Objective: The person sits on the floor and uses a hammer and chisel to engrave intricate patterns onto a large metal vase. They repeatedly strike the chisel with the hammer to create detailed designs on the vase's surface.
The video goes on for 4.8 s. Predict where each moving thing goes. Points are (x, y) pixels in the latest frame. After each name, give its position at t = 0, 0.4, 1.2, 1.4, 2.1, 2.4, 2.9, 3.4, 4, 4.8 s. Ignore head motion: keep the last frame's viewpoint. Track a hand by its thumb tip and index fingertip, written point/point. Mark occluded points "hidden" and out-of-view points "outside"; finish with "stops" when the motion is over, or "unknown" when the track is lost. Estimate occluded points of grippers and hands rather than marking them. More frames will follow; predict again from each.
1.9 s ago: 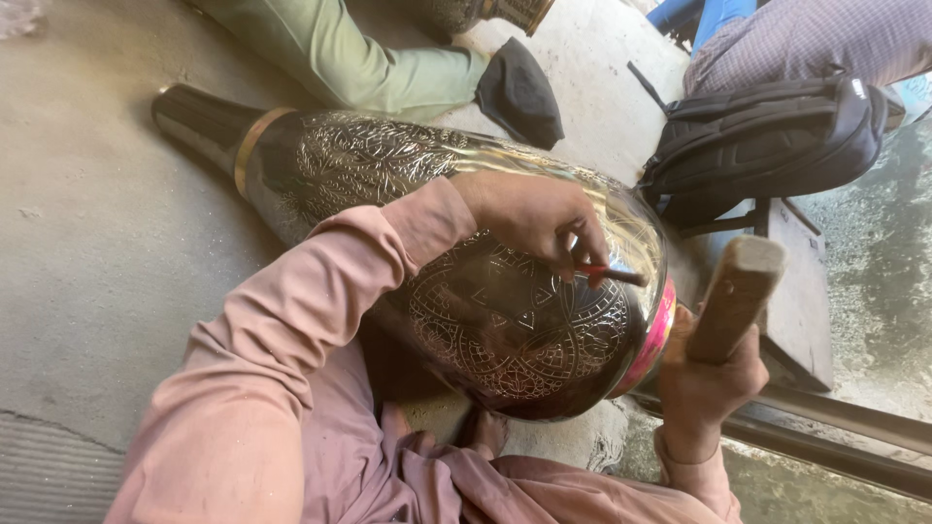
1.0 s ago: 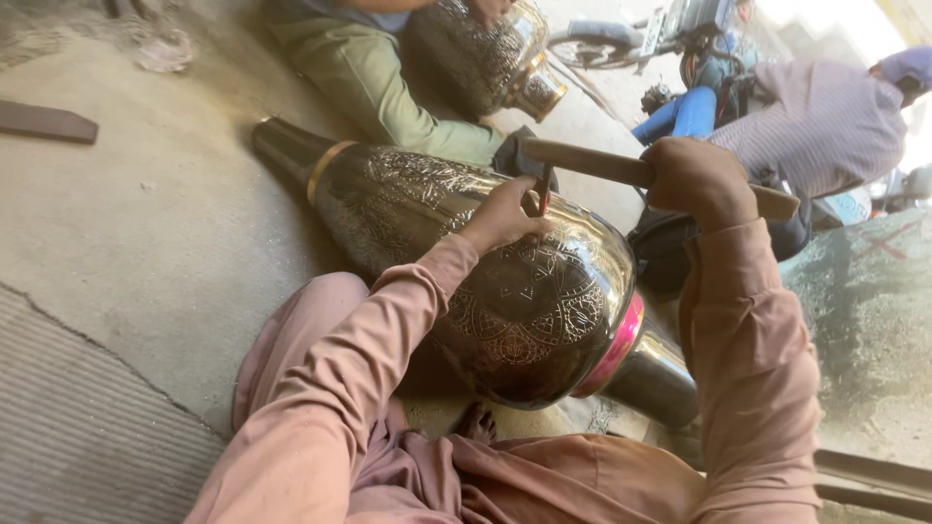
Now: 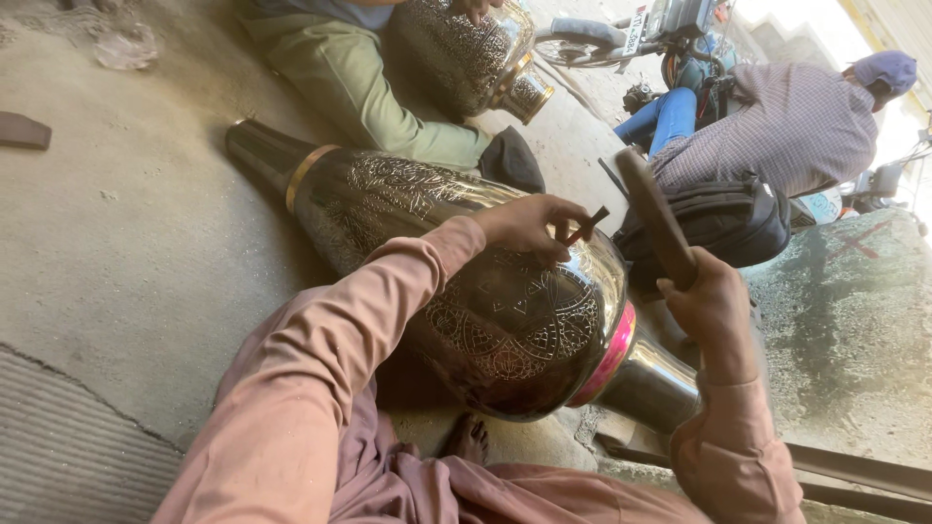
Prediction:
small red-handled metal chisel: (585, 229) (567, 215) (597, 281) (596, 289) (589, 253) (577, 227) (585, 232) (562, 217) (573, 228) (601, 287)
wooden stick mallet: (663, 230) (660, 230) (682, 302) (657, 304) (652, 313) (667, 249) (665, 212) (660, 225) (638, 212) (660, 308)
left hand: (565, 260)/(590, 236) (558, 252)/(566, 221) (570, 292)/(602, 288) (566, 298)/(590, 300) (572, 276)/(593, 270) (561, 260)/(587, 229) (566, 263)/(592, 241) (559, 251)/(566, 225) (564, 261)/(580, 229) (571, 300)/(611, 295)
right hand: (661, 286)/(675, 268) (660, 256)/(664, 234) (654, 316)/(669, 322) (654, 320)/(666, 327) (659, 314)/(670, 319) (642, 296)/(662, 291) (653, 268)/(673, 254) (666, 257)/(671, 234) (639, 255)/(649, 231) (665, 336)/(676, 341)

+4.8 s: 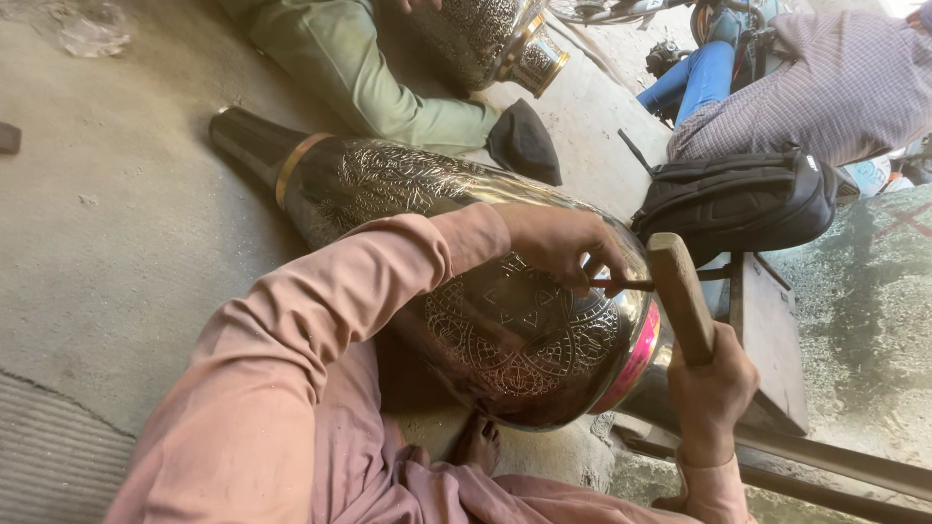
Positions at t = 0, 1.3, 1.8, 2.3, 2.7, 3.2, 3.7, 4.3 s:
small red-handled metal chisel: (619, 284) (610, 250) (613, 276) (606, 296) (605, 252) (607, 253) (595, 217) (563, 191)
wooden stick mallet: (683, 301) (704, 301) (684, 290) (714, 329) (700, 306) (699, 262) (675, 228) (685, 188)
left hand: (586, 297)/(629, 292) (583, 284)/(630, 238) (583, 293)/(620, 283) (574, 303)/(612, 304) (577, 279)/(620, 263) (576, 274)/(621, 253) (575, 251)/(602, 218) (567, 226)/(569, 197)
right hand: (689, 331)/(701, 337) (678, 326)/(700, 333) (678, 320)/(693, 329) (674, 327)/(686, 327) (672, 320)/(687, 325) (674, 303)/(691, 305) (684, 276)/(697, 259) (683, 203)/(675, 179)

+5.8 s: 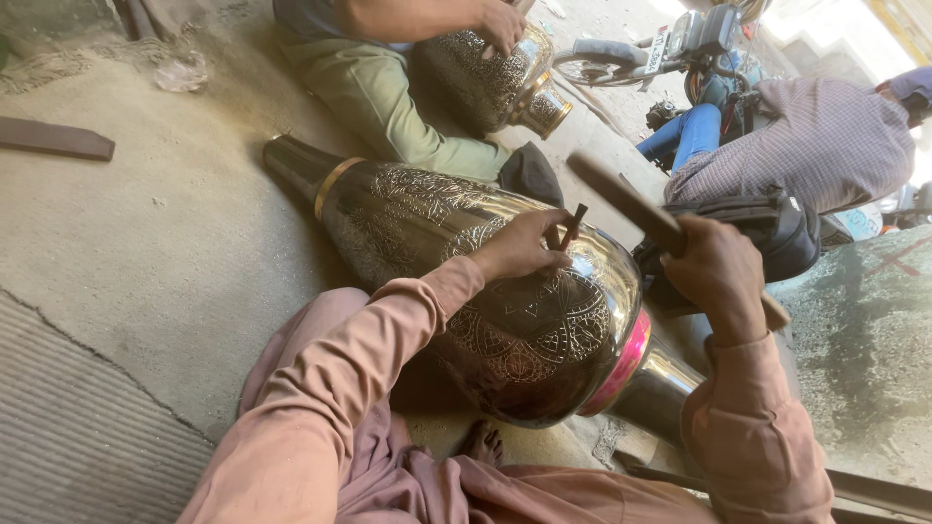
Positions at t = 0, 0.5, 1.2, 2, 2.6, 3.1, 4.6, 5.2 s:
small red-handled metal chisel: (572, 229) (570, 231) (600, 252) (608, 308) (591, 254) (599, 268) (598, 251) (586, 238)
wooden stick mallet: (671, 234) (655, 227) (688, 251) (668, 330) (695, 321) (683, 282) (668, 291) (672, 242)
left hand: (570, 261)/(578, 229) (572, 264)/(577, 226) (580, 283)/(610, 248) (580, 313)/(610, 313) (579, 288)/(605, 260) (576, 289)/(614, 265) (574, 280)/(609, 244) (571, 271)/(588, 244)
right hand: (665, 257)/(670, 235) (657, 254)/(660, 238) (689, 313)/(700, 303) (679, 346)/(685, 348) (672, 332)/(687, 341) (671, 326)/(684, 322) (655, 332)/(672, 332) (672, 298)/(683, 277)

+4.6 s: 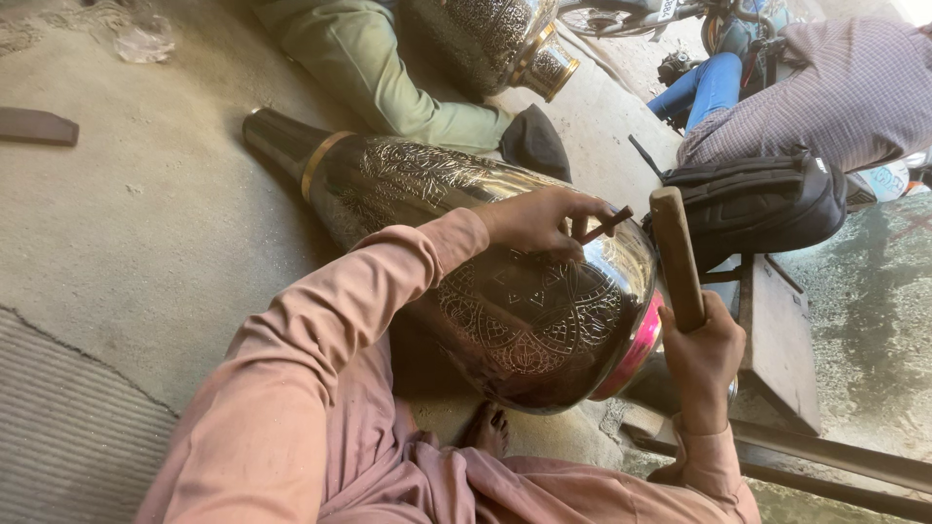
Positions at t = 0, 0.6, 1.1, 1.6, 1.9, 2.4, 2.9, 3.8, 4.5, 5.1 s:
small red-handled metal chisel: (606, 226) (593, 212) (565, 196) (579, 205) (421, 215) (364, 234) (387, 232) (457, 211) (463, 203) (475, 195)
wooden stick mallet: (680, 265) (686, 214) (678, 192) (662, 215) (643, 218) (596, 201) (585, 197) (495, 141) (525, 130) (552, 119)
left hand: (580, 258)/(618, 218) (577, 248)/(596, 218) (567, 233)/(571, 191) (570, 238)/(581, 201) (436, 215)/(428, 207) (383, 232)/(373, 223) (400, 227)/(393, 221) (481, 216)/(459, 204) (485, 209)/(465, 195) (497, 208)/(486, 187)
right hand: (665, 309)/(683, 308) (685, 274)/(697, 250) (677, 208)/(674, 192) (668, 233)/(669, 216) (649, 227)/(655, 221) (609, 214)/(608, 195) (600, 207)/(599, 191) (521, 146)/(485, 120) (491, 133)/(487, 128) (549, 108)/(521, 106)

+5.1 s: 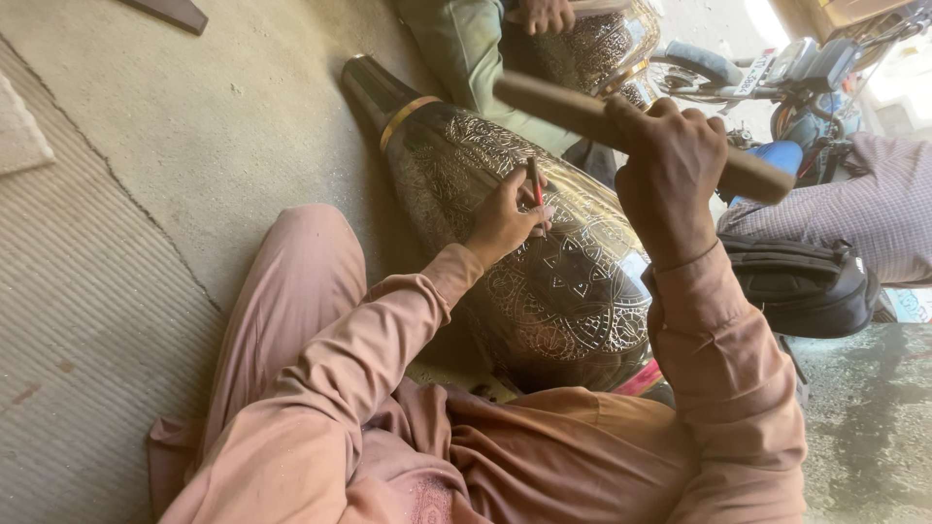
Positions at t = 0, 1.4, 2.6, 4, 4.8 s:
small red-handled metal chisel: (537, 189) (566, 199) (518, 208) (525, 221) (515, 209)
wooden stick mallet: (641, 134) (695, 192) (601, 164) (631, 172) (640, 184)
left hand: (554, 206)/(550, 185) (572, 228)/(575, 207) (543, 209)/(525, 204) (555, 213)/(536, 213) (546, 207)/(522, 197)
right hand: (641, 123)/(615, 115) (706, 195)/(681, 159) (567, 163)/(564, 144) (567, 171)/(563, 156) (620, 173)/(587, 151)

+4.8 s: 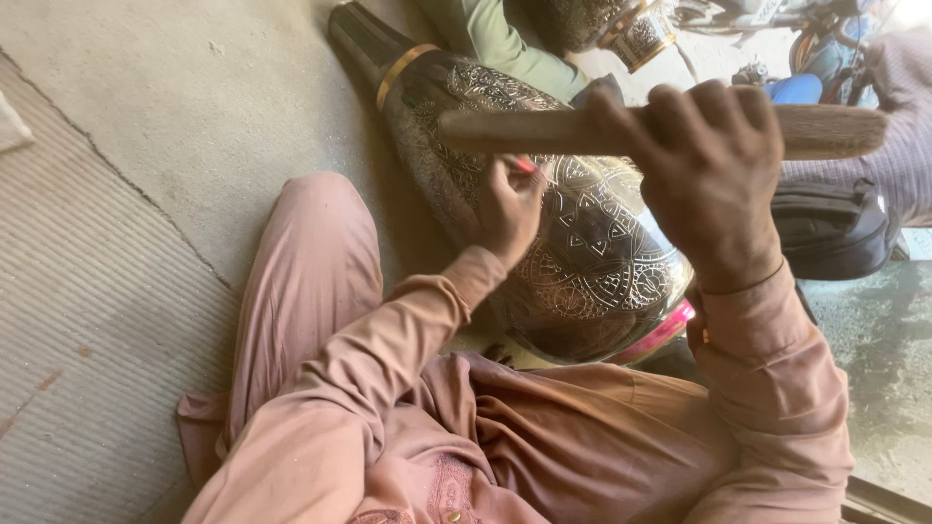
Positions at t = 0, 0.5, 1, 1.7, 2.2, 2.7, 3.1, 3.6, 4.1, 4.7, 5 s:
small red-handled metal chisel: (523, 164) (552, 154) (569, 149) (618, 188) (609, 184) (560, 152) (536, 162) (538, 155) (550, 150) (590, 159) (576, 154)
wooden stick mallet: (663, 131) (678, 115) (702, 118) (699, 204) (699, 192) (694, 139) (649, 90) (650, 95) (690, 107) (711, 171) (710, 149)
left hand: (555, 161)/(530, 150) (572, 166)/(562, 135) (583, 177)/(579, 150) (590, 210)/(626, 197) (587, 206)/(617, 196) (573, 181)/(570, 163) (556, 175)/(545, 163) (559, 168)/(545, 149) (570, 171)/(561, 146) (590, 198)/(606, 166) (590, 186)/(592, 160)
right hand: (640, 120)/(604, 97) (696, 100)/(647, 72) (722, 112)/(674, 90) (729, 236)/(732, 188) (722, 234)/(733, 188) (716, 140)/(679, 118) (653, 76)/(614, 75) (635, 76)/(602, 67) (658, 72)/(637, 85) (729, 185)/(705, 140) (731, 162)/(696, 134)

